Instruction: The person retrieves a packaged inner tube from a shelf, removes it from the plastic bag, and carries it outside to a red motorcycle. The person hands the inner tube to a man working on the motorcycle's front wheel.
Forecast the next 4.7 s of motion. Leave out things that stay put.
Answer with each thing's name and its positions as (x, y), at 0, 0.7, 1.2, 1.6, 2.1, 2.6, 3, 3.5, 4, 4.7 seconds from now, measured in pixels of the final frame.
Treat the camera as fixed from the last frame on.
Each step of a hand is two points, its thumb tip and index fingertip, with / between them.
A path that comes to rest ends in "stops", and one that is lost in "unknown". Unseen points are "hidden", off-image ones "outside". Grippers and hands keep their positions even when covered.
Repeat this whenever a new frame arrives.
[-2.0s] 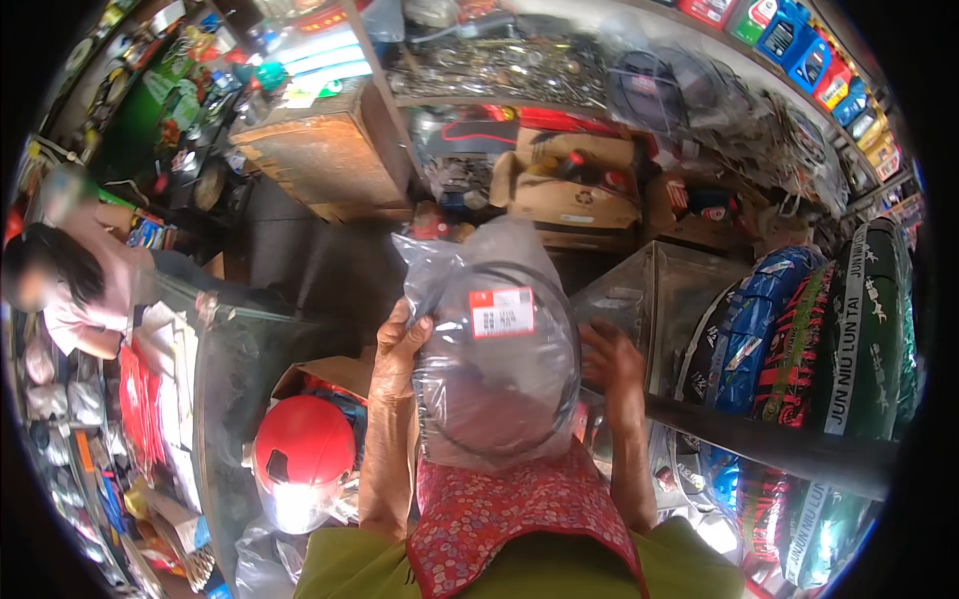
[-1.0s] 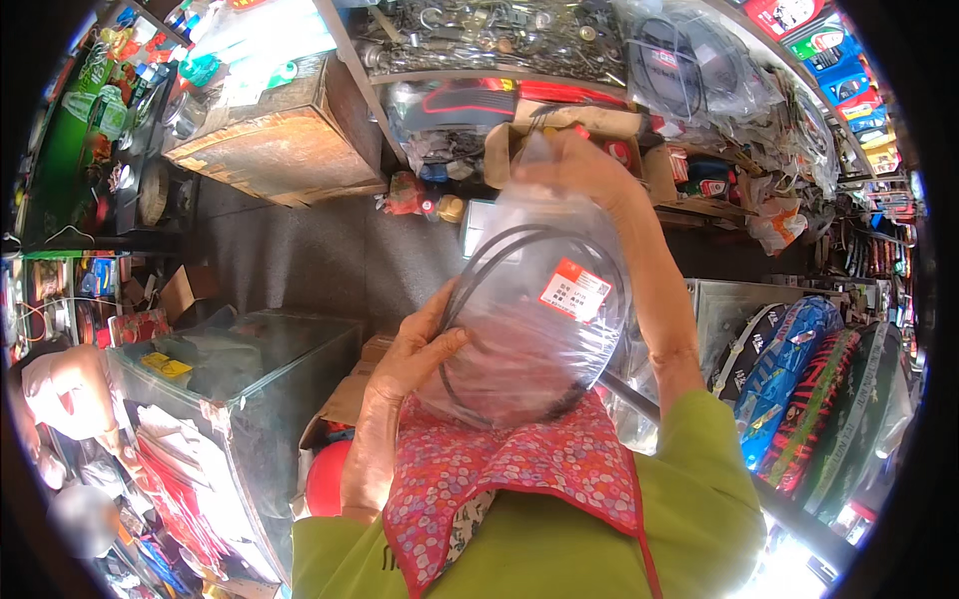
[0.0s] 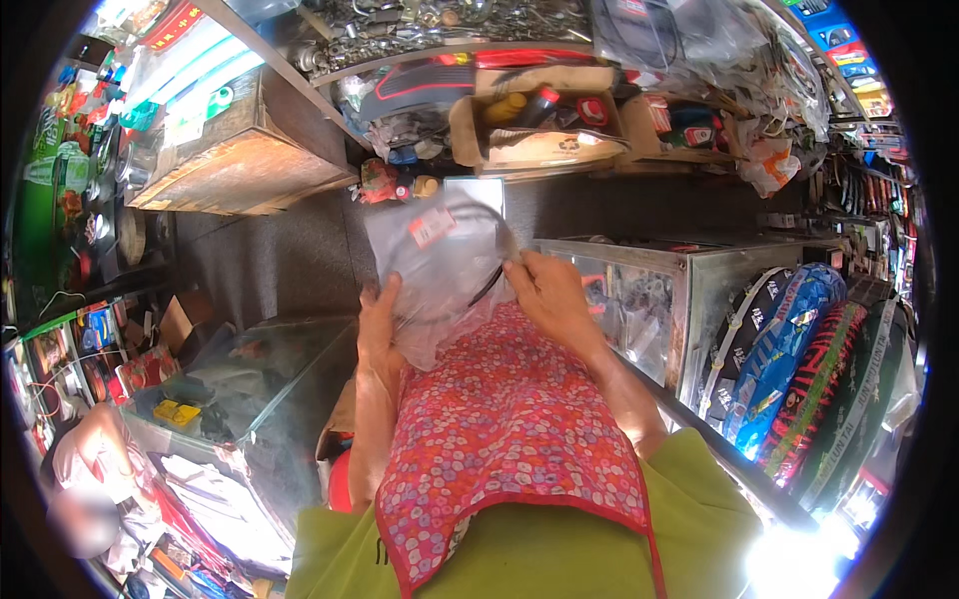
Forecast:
bagged black cable with red LF125 label: (442, 270) (493, 239) (470, 209) (529, 147) (607, 55) (599, 46) (584, 43) (566, 49) (608, 48) (622, 38)
stack of cables in cloudy plastic bags: (710, 30) (710, 30) (710, 30) (710, 30) (710, 30) (727, 46) (708, 44) (654, 27) stops
left hand: (394, 278)/(391, 270) (433, 309)/(431, 288) (416, 247)/(412, 241) (492, 158)/(495, 144) (580, 10)/(560, 13) (580, 21)/(548, 18) (572, 27)/(525, 22) (551, 65)/(524, 50) (576, 35)/(561, 33) outside
right hand: (506, 271)/(518, 279) (495, 256)/(505, 261) (533, 226)/(533, 237) (627, 124)/(591, 149) (652, 66)/(638, 58) (697, 15)/(710, 18) (678, 17)/(690, 14) (609, 46)/(613, 32) (671, 4)/outside (672, 31)/(679, 27)

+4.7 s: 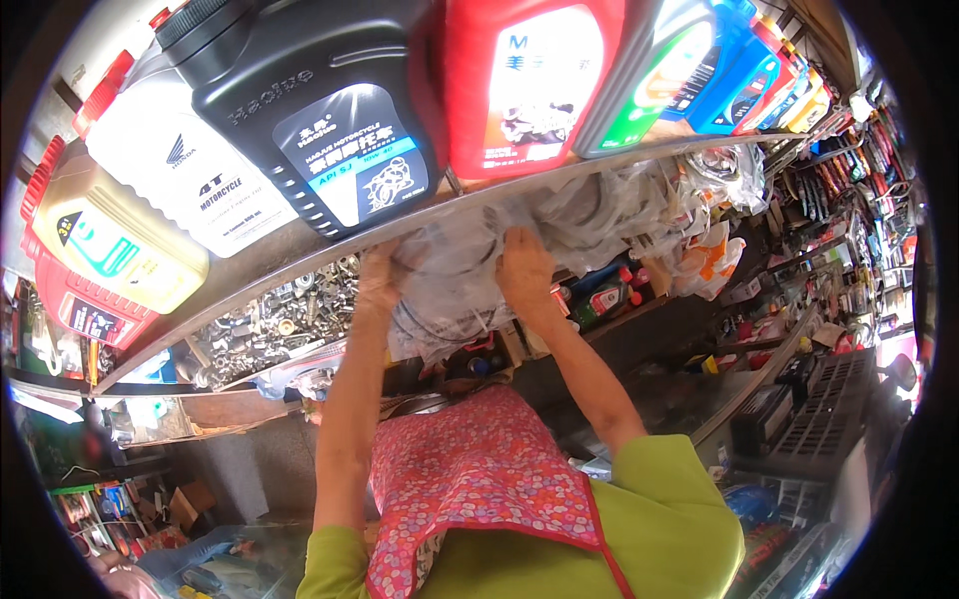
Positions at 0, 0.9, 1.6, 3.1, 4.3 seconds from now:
stack of cables in cloudy plastic bags: (487, 240) (475, 275) (474, 267) (480, 225) (480, 225)
left hand: (397, 233)/(398, 222) (418, 268)/(406, 267) (422, 290)/(471, 277) (330, 515)/(339, 519) (342, 507)/(342, 500)
right hand: (503, 251)/(508, 242) (503, 251)/(514, 237) (503, 275)/(491, 261) (406, 378)/(404, 358) (447, 572)/(454, 570)

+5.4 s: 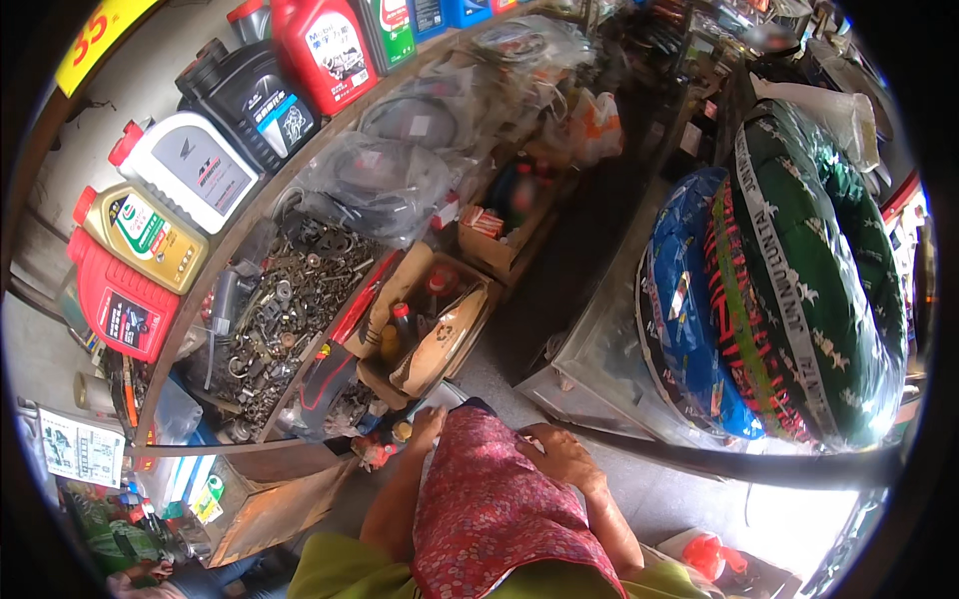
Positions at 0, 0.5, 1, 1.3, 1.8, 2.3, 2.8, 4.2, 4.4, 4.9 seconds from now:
stack of cables in cloudy plastic bags: (378, 183) (378, 183) (378, 183) (378, 183) (378, 183) (381, 205) (395, 195) (381, 168) (383, 173) (391, 181)
left hand: (435, 409)/(435, 415) (371, 212)/(403, 225) (377, 226)/(381, 229) (392, 240)/(387, 242) (386, 263)/(389, 267) (372, 260)/(375, 259) (386, 232)/(388, 232) (408, 155)/(381, 157) (419, 167)/(392, 163) (392, 230)/(377, 234)
right hand: (516, 449)/(517, 435) (511, 354)/(512, 342) (514, 359)/(519, 357) (521, 351)/(531, 344) (481, 253)/(493, 251) (386, 198)/(392, 190) (374, 168)/(379, 168) (394, 149)/(382, 133) (398, 149)/(392, 136) (395, 150)/(388, 140)

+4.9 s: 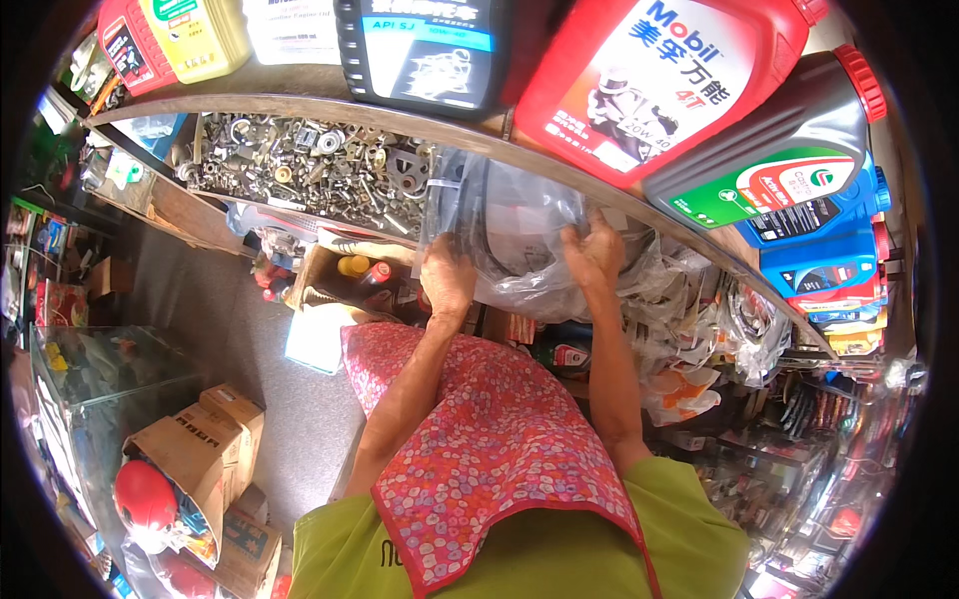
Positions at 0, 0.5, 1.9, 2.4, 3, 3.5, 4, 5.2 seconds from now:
bagged black cable with red LF125 label: hidden hidden hidden hidden (351, 269) (304, 267) (304, 276) (261, 364)
stack of cables in cloudy plastic bags: (521, 237) (531, 234) (537, 251) (518, 241) (509, 248) (364, 228) stops
left hand: (461, 256)/(451, 237) (495, 258)/(475, 243) (529, 237)/(513, 227) (458, 190)/(462, 177) (268, 302)/(270, 280) (228, 331)/(231, 294) (234, 326)/(205, 273) (214, 390)/(219, 374)
right hand: (567, 227)/(583, 208) (571, 232)/(584, 215) (569, 232)/(567, 239) (559, 246)/(567, 250) (548, 213)/(573, 197) (428, 181)/(397, 184) (419, 181)/(392, 184) (269, 308)/(257, 291)

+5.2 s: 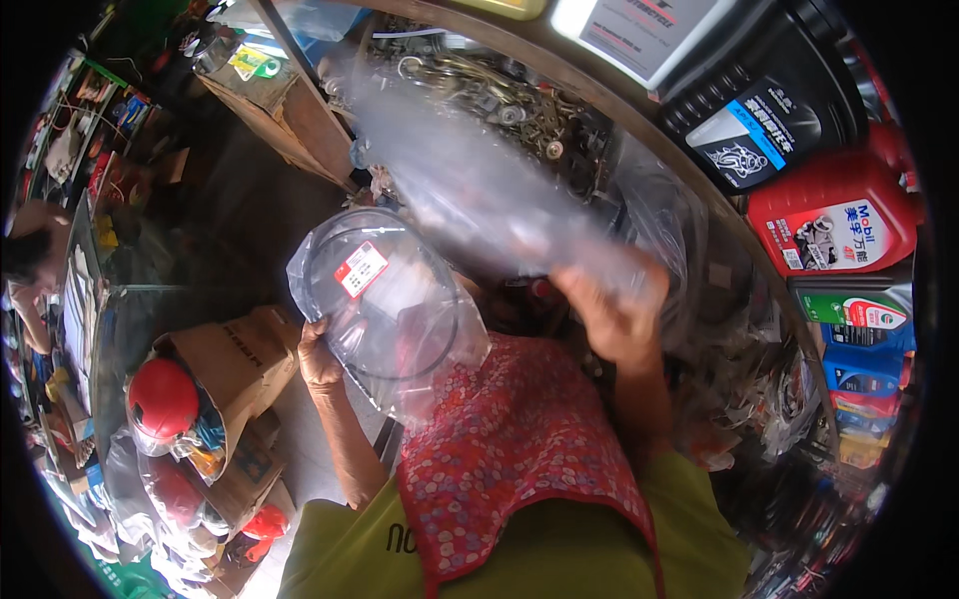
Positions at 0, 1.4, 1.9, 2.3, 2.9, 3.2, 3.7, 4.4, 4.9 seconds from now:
bagged black cable with red LF125 label: (385, 307) (418, 285) (419, 276) (436, 283) (378, 261) (324, 269) (301, 306) (400, 295) (407, 293)
bagged black cable with NO.1 recycling marks: (502, 195) (427, 274) (426, 265) (412, 287) (469, 279) (507, 266) (537, 261) (559, 253) (564, 254)
left hand: (322, 319)/(330, 303) (325, 326)/(354, 299) (325, 321)/(360, 292) (326, 296)/(361, 271) (335, 287)/(332, 261) (254, 302)/(254, 277) (234, 338)/(231, 307) (303, 320)/(311, 264) (306, 313)/(317, 255)
right hand: (556, 277)/(538, 255) (522, 308)/(561, 246) (527, 302)/(571, 245) (536, 319)/(554, 264) (559, 304)/(553, 276) (597, 297)/(589, 273) (626, 297)/(620, 274) stops

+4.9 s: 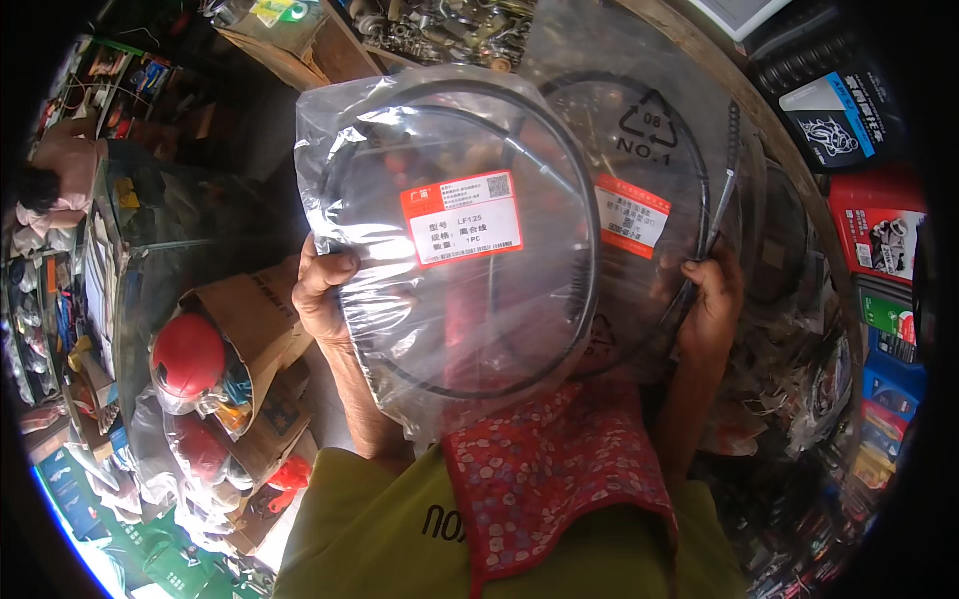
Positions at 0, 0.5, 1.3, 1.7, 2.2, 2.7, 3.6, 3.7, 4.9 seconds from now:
bagged black cable with red LF125 label: (457, 243) (471, 239) (483, 236) (484, 234) (479, 235) (369, 237) (410, 237) (411, 238) (441, 230)
bagged black cable with NO.1 recycling marks: (632, 210) (642, 208) (644, 207) (641, 207) (635, 211) (599, 214) (604, 213) (605, 213) (625, 214)
left hand: (336, 265)/(351, 199) (346, 262)/(362, 193) (363, 268)/(372, 197) (369, 264)/(376, 202) (363, 239)/(362, 207) (282, 251)/(305, 225) (313, 243)/(336, 218) (313, 243)/(336, 218) (325, 236)/(340, 206)

